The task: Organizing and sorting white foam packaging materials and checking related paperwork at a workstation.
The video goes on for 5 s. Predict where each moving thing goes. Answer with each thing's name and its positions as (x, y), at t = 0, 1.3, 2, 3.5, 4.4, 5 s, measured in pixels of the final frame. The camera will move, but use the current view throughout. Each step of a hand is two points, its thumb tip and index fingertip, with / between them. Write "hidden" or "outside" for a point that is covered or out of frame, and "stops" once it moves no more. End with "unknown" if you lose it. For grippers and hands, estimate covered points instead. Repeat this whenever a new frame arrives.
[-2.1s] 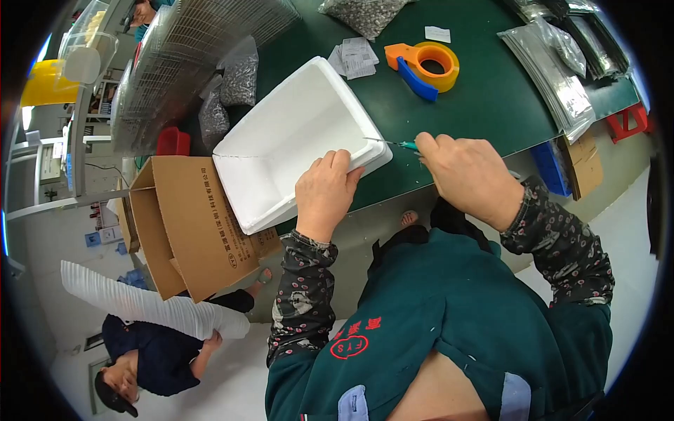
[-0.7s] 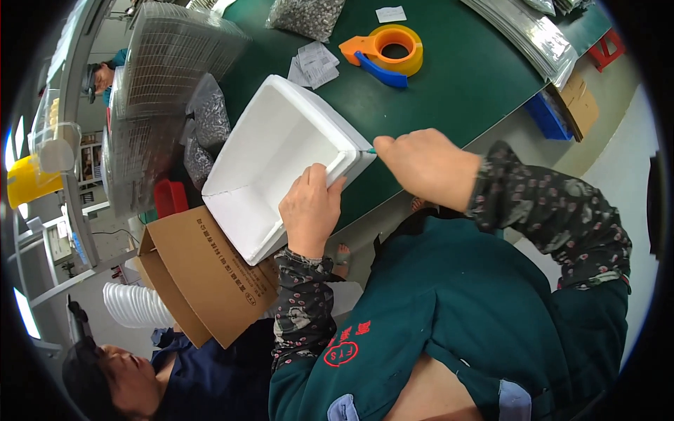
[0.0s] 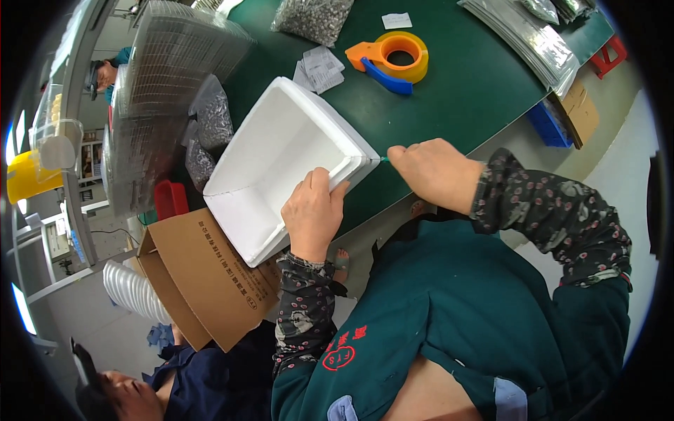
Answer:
white foam box: (282, 168) (294, 161) (279, 165) (322, 187) (334, 190) (320, 207)
teal utility knife: (385, 159) (400, 166) (477, 86) (476, 59) stops
left hand: (343, 186)/(324, 189) (348, 190)/(330, 191) (339, 186)/(323, 187) (290, 261)/(286, 240) (299, 279)/(297, 262) (292, 286)/(284, 271)
right hand: (409, 169)/(409, 163) (418, 173)/(417, 169) (493, 104)/(477, 77) (381, 107)/(368, 96) (412, 88)/(397, 81) (416, 100)/(412, 99)

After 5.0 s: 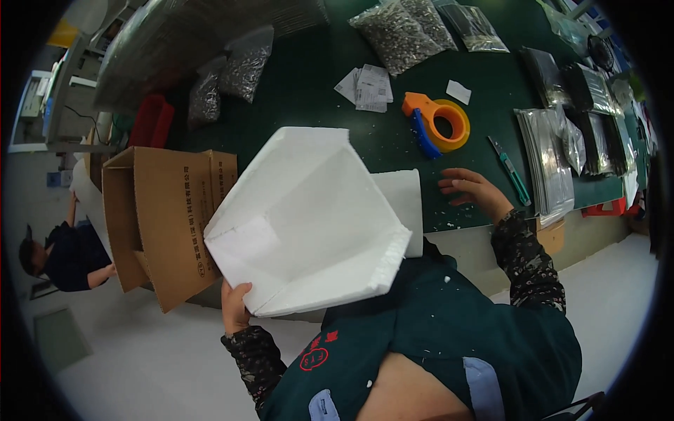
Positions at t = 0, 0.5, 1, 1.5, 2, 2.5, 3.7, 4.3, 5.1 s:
white foam box: (305, 221) (294, 211) (293, 202) (323, 214) (327, 218) (343, 212) (288, 163) (304, 114) (319, 194)
small square foam panel: hidden hidden hidden hidden hidden (275, 251) (311, 335) (295, 323) hidden
left hand: (247, 287)/(241, 266) (245, 279)/(235, 261) (239, 269)/(232, 252) (271, 253)/(261, 233) (262, 260)/(263, 241) (263, 269)/(264, 258) (324, 340)/(319, 343) (297, 331)/(289, 331) (354, 272)/(320, 240)
right hand: (454, 182)/(445, 174) (563, 317)/(517, 312) (469, 289)/(470, 272) (398, 245)/(408, 199) (410, 255)/(420, 243) (427, 247)/(436, 235) (411, 200)/(413, 191) (418, 157)/(418, 137) (399, 265)/(384, 260)

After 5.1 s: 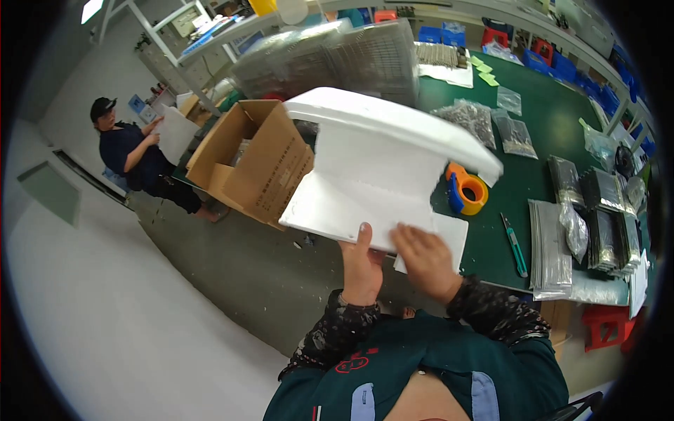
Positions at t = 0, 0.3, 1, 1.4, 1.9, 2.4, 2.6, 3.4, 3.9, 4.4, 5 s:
white foam box: (379, 168) (316, 202) (300, 294) (310, 312) (332, 292) (346, 243) (404, 189) (342, 284) (335, 313) (308, 262) (321, 291)
long rectangular foam panel: hidden hidden hidden hidden (281, 368) (269, 319) (298, 281) (337, 209) stops
left hand: (378, 233)/(361, 214) (310, 269)/(290, 256) (285, 349)/(269, 338) (290, 358)/(282, 349) (276, 378)/(269, 369) (267, 331)/(254, 323) (282, 291)/(275, 279) (313, 322)/(308, 298) (317, 359)/(312, 339) (266, 282)/(221, 260) (315, 273)/(315, 256)
right hand: (411, 254)/(403, 231) (389, 288)/(399, 253) (367, 277)/(355, 262) (358, 290)/(347, 277) (367, 274)/(355, 268) (393, 238)/(383, 224) (459, 204)/(453, 186) (401, 282)/(386, 266) (391, 299)/(375, 290) (378, 262)/(355, 239) (378, 303)/(350, 272)

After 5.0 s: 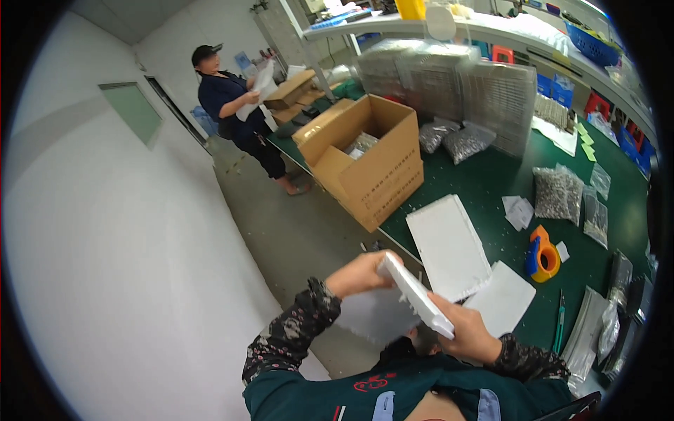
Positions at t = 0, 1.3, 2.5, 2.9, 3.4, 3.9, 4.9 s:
white foam box: (395, 303) (406, 268) (347, 290) (365, 283) (431, 283) (430, 289) (433, 293)
long rectangular foam panel: hidden hidden (489, 260) (485, 252) (497, 244) stops
left hand: (394, 285)/(400, 269) (361, 268)/(341, 225) (336, 303)/(336, 290) (349, 296)/(341, 279) (411, 301)/(406, 271) (412, 296)/(406, 275) (393, 301)/(392, 285)
right hand: (440, 333)/(432, 296) (456, 288)/(449, 257) (514, 253)/(512, 240) (518, 244)/(533, 227) (448, 297)/(442, 277) (447, 292)/(444, 278) (474, 290)/(473, 276)

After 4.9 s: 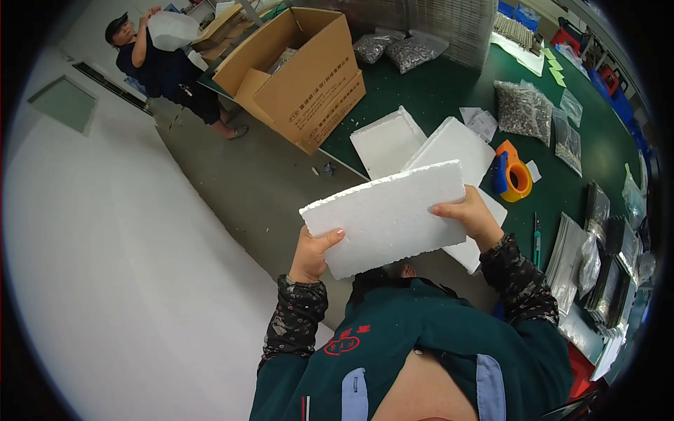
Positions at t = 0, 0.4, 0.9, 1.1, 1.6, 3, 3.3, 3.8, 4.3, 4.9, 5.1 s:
white foam box: (388, 218) (377, 220) (371, 217) (369, 213) (368, 203) (369, 180) (366, 176) (352, 175) (328, 168) (332, 184) (333, 184)
left hand: (342, 232)/(340, 213) (335, 232)/(331, 214) (332, 230)/(328, 213) (332, 224)/(328, 209) (335, 215)/(331, 201) (344, 194)/(337, 182) (341, 193)/(334, 181) (346, 191)/(334, 178) (324, 185)/(315, 172) (317, 201)/(309, 181) (319, 199)/(310, 181)
right hand: (436, 213)/(433, 196) (422, 210)/(421, 196) (413, 204)/(414, 192) (411, 199)/(412, 190) (409, 191)/(412, 183) (402, 169)/(407, 162) (394, 164)/(400, 158) (376, 161)/(384, 155) (352, 171)/(355, 151) (346, 177)/(364, 148) (350, 179)/(362, 152)

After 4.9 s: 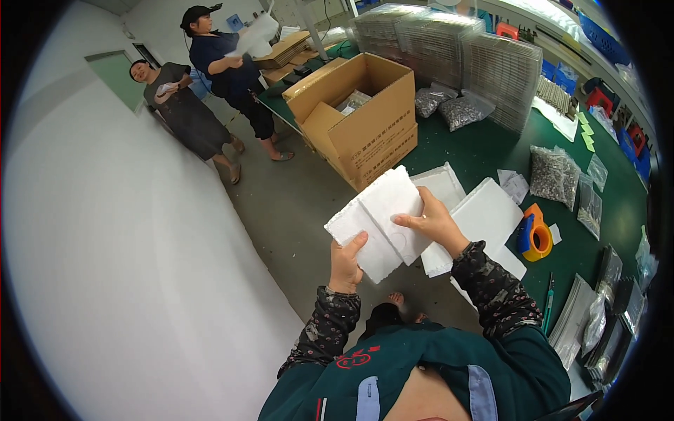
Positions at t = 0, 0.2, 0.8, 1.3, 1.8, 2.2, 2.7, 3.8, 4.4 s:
white foam box: (379, 223) (380, 224) (392, 231) (402, 227) (421, 233) (420, 236) (431, 235) (458, 257) (468, 258)
left hand: (364, 236)/(358, 217) (366, 234)/(360, 217) (381, 236)/(376, 224) (390, 234)/(389, 223) (409, 246)/(407, 237) (412, 252)/(410, 231) (408, 242)/(405, 222) (448, 262)/(444, 233) (457, 261)/(453, 242)
right hand: (394, 220)/(411, 196) (396, 221)/(409, 200) (406, 227)/(416, 207) (419, 226)/(425, 203) (445, 212)/(441, 221) (454, 213)/(441, 216) (460, 221)/(458, 215) (461, 254)/(474, 231) (475, 261)/(487, 236)

